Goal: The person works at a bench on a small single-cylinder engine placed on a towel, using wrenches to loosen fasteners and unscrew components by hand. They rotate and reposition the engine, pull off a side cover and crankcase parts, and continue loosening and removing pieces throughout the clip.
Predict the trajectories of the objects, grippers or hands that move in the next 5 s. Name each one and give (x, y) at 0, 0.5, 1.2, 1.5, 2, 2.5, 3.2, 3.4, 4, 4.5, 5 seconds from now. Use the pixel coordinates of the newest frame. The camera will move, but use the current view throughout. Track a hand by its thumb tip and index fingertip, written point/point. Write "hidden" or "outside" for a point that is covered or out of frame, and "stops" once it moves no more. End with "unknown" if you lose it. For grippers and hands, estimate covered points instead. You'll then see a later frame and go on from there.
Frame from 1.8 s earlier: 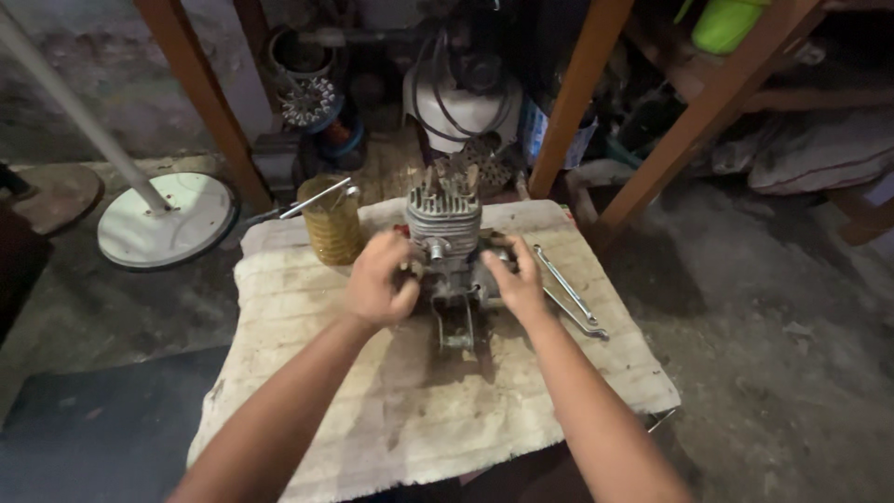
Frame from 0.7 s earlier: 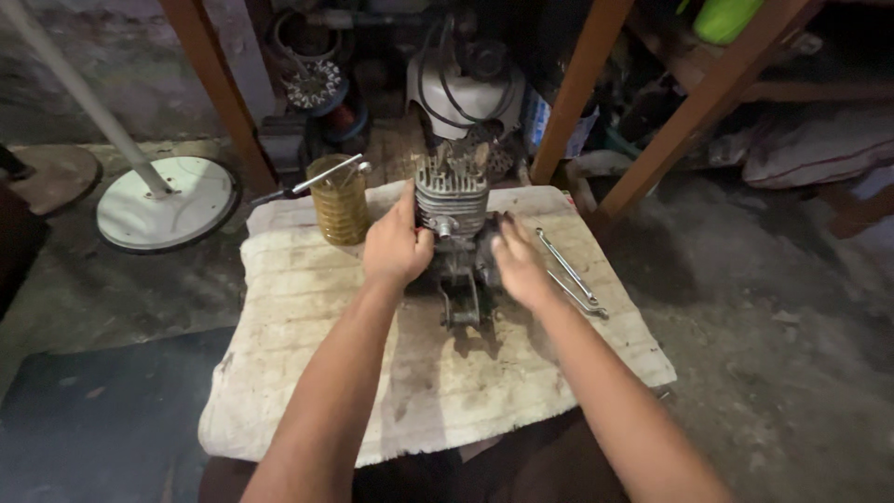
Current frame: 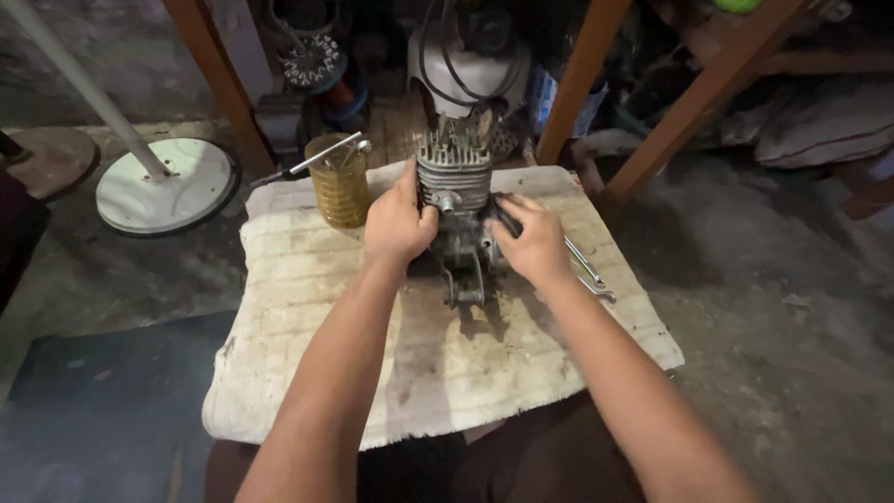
folded piece of grey sandpaper: (507, 221) hidden hidden hidden (511, 192) (504, 188) (514, 185) (516, 186) (522, 198) (516, 180) (519, 175)
right hand: (494, 216)/(503, 198) (496, 209)/(490, 199) (497, 198)/(486, 191) (488, 205)/(473, 191) (521, 198)/(514, 185) (514, 188)/(508, 179) (516, 184)/(513, 173) (514, 184)/(512, 173) (511, 204)/(518, 187) (514, 183)/(525, 179) (510, 180)/(518, 168)

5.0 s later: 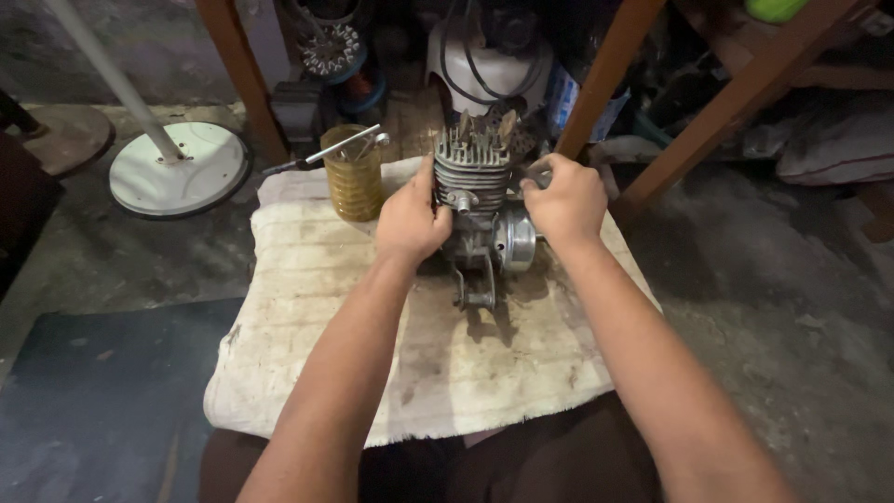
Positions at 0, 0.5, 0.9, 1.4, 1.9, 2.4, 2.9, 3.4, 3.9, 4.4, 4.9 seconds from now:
small single-cylinder engine: (472, 215) (472, 216) (471, 215) (470, 220) (465, 207) (459, 192) (459, 190) stops
folded piece of grey sandpaper: (535, 177) (521, 187) (516, 200) (509, 202) (511, 209) (504, 190) (503, 189) (505, 200) (504, 199) (500, 184) (501, 187)
left hand: (441, 205)/(427, 153) (439, 206)/(427, 152) (439, 206)/(426, 151) (439, 206)/(427, 152) (434, 194)/(421, 158) (444, 206)/(437, 151) (449, 249)/(475, 190) (454, 271)/(476, 197) (460, 264)/(472, 197) (464, 264)/(473, 192) (468, 254)/(468, 189)
right hand: (526, 182)/(535, 170) (515, 187)/(520, 180) (511, 181)/(510, 188) (516, 204)/(521, 207) (511, 212)/(527, 199) (494, 198)/(506, 172) (494, 195)/(516, 186) (493, 204)/(508, 198) (496, 212)/(517, 190) (492, 193)/(504, 179) (490, 193)/(514, 180)

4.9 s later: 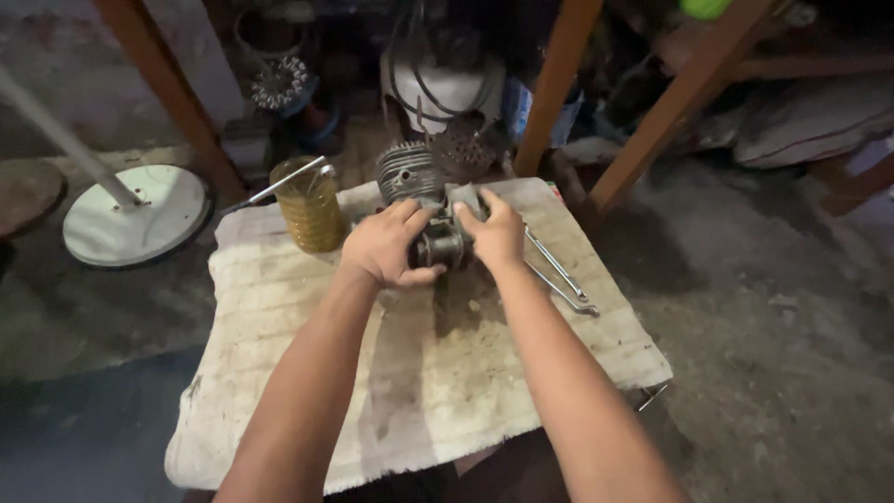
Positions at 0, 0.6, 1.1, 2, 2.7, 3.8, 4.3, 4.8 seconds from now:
folded piece of grey sandpaper: (468, 201) (472, 214) (471, 201) (478, 215) (477, 210) (479, 218) (479, 187) (484, 203)
right hand: (457, 208)/(480, 193) (464, 232)/(473, 197) (463, 210)/(477, 205) (466, 220)/(479, 210) (463, 212)/(477, 202) (475, 242)/(479, 207) (477, 195)/(487, 188) (470, 206)/(498, 200)

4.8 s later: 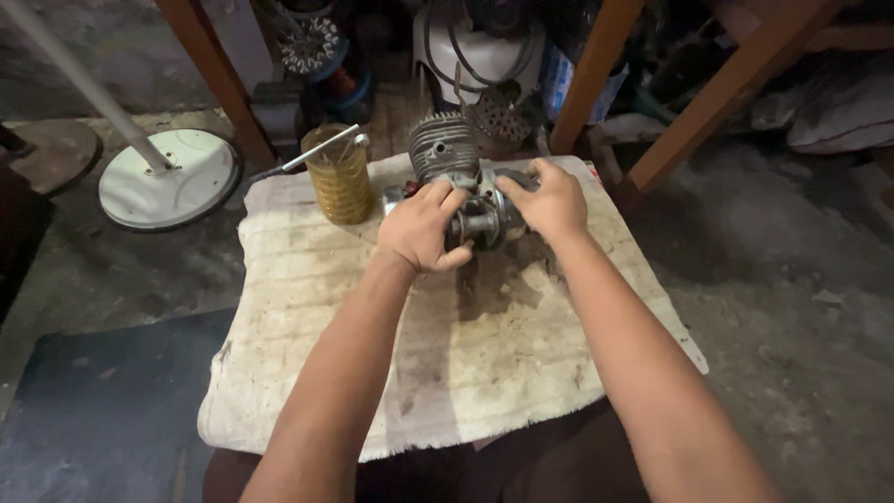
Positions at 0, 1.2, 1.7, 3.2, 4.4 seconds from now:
folded piece of grey sandpaper: (515, 180) (516, 207) (505, 194) (515, 190) (519, 193)
right hand: (500, 182)/(529, 177) (508, 217)/(507, 186) (492, 191)/(497, 182) (492, 187)/(502, 181) (498, 190)/(504, 185)

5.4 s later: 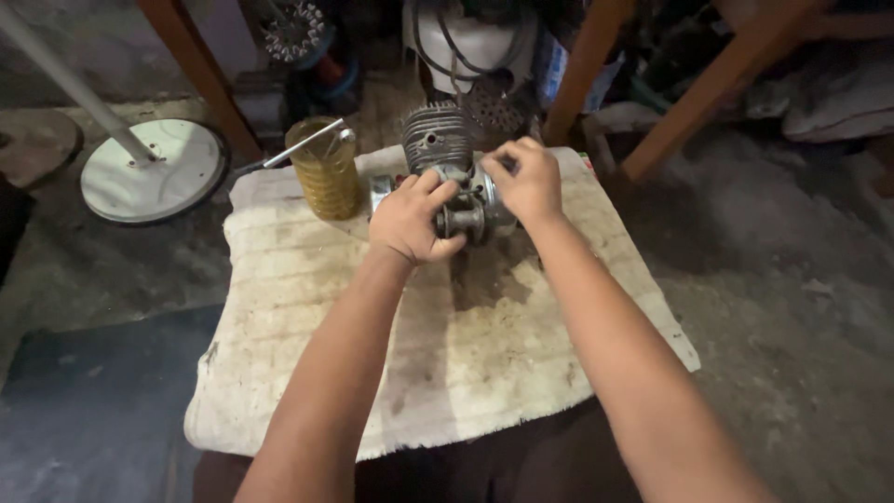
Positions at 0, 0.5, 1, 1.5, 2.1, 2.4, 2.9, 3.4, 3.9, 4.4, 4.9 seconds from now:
folded piece of grey sandpaper: (506, 163) (499, 154) (500, 182) (505, 161) (513, 213) (535, 207) (502, 188) (499, 184) (499, 181) hidden hidden
right hand: (483, 163)/(492, 158) (477, 157)/(485, 152) (477, 190)/(486, 180) (481, 162)/(493, 159) (499, 208)/(503, 199) (503, 208)/(513, 199) (483, 203)/(495, 156) (483, 198)/(492, 166) (487, 204)/(491, 165) (502, 205)/(489, 159) (498, 223)/(498, 173)

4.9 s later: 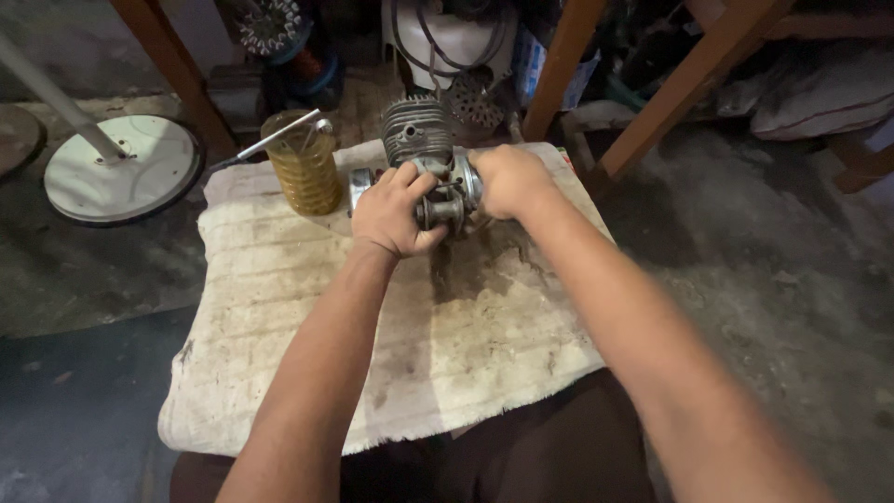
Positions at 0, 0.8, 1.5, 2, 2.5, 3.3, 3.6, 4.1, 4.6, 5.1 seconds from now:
folded piece of grey sandpaper: hidden hidden hidden hidden (478, 173) hidden hidden (484, 190) (488, 189) (510, 170)
right hand: (480, 219)/(480, 169) (489, 193)/(481, 180) (488, 190)/(484, 176) (494, 189)/(489, 183) (474, 204)/(475, 169) (489, 205)/(483, 183) (488, 196)/(481, 177) (480, 212)/(477, 168) (485, 183)/(485, 175) (495, 176)/(505, 164)

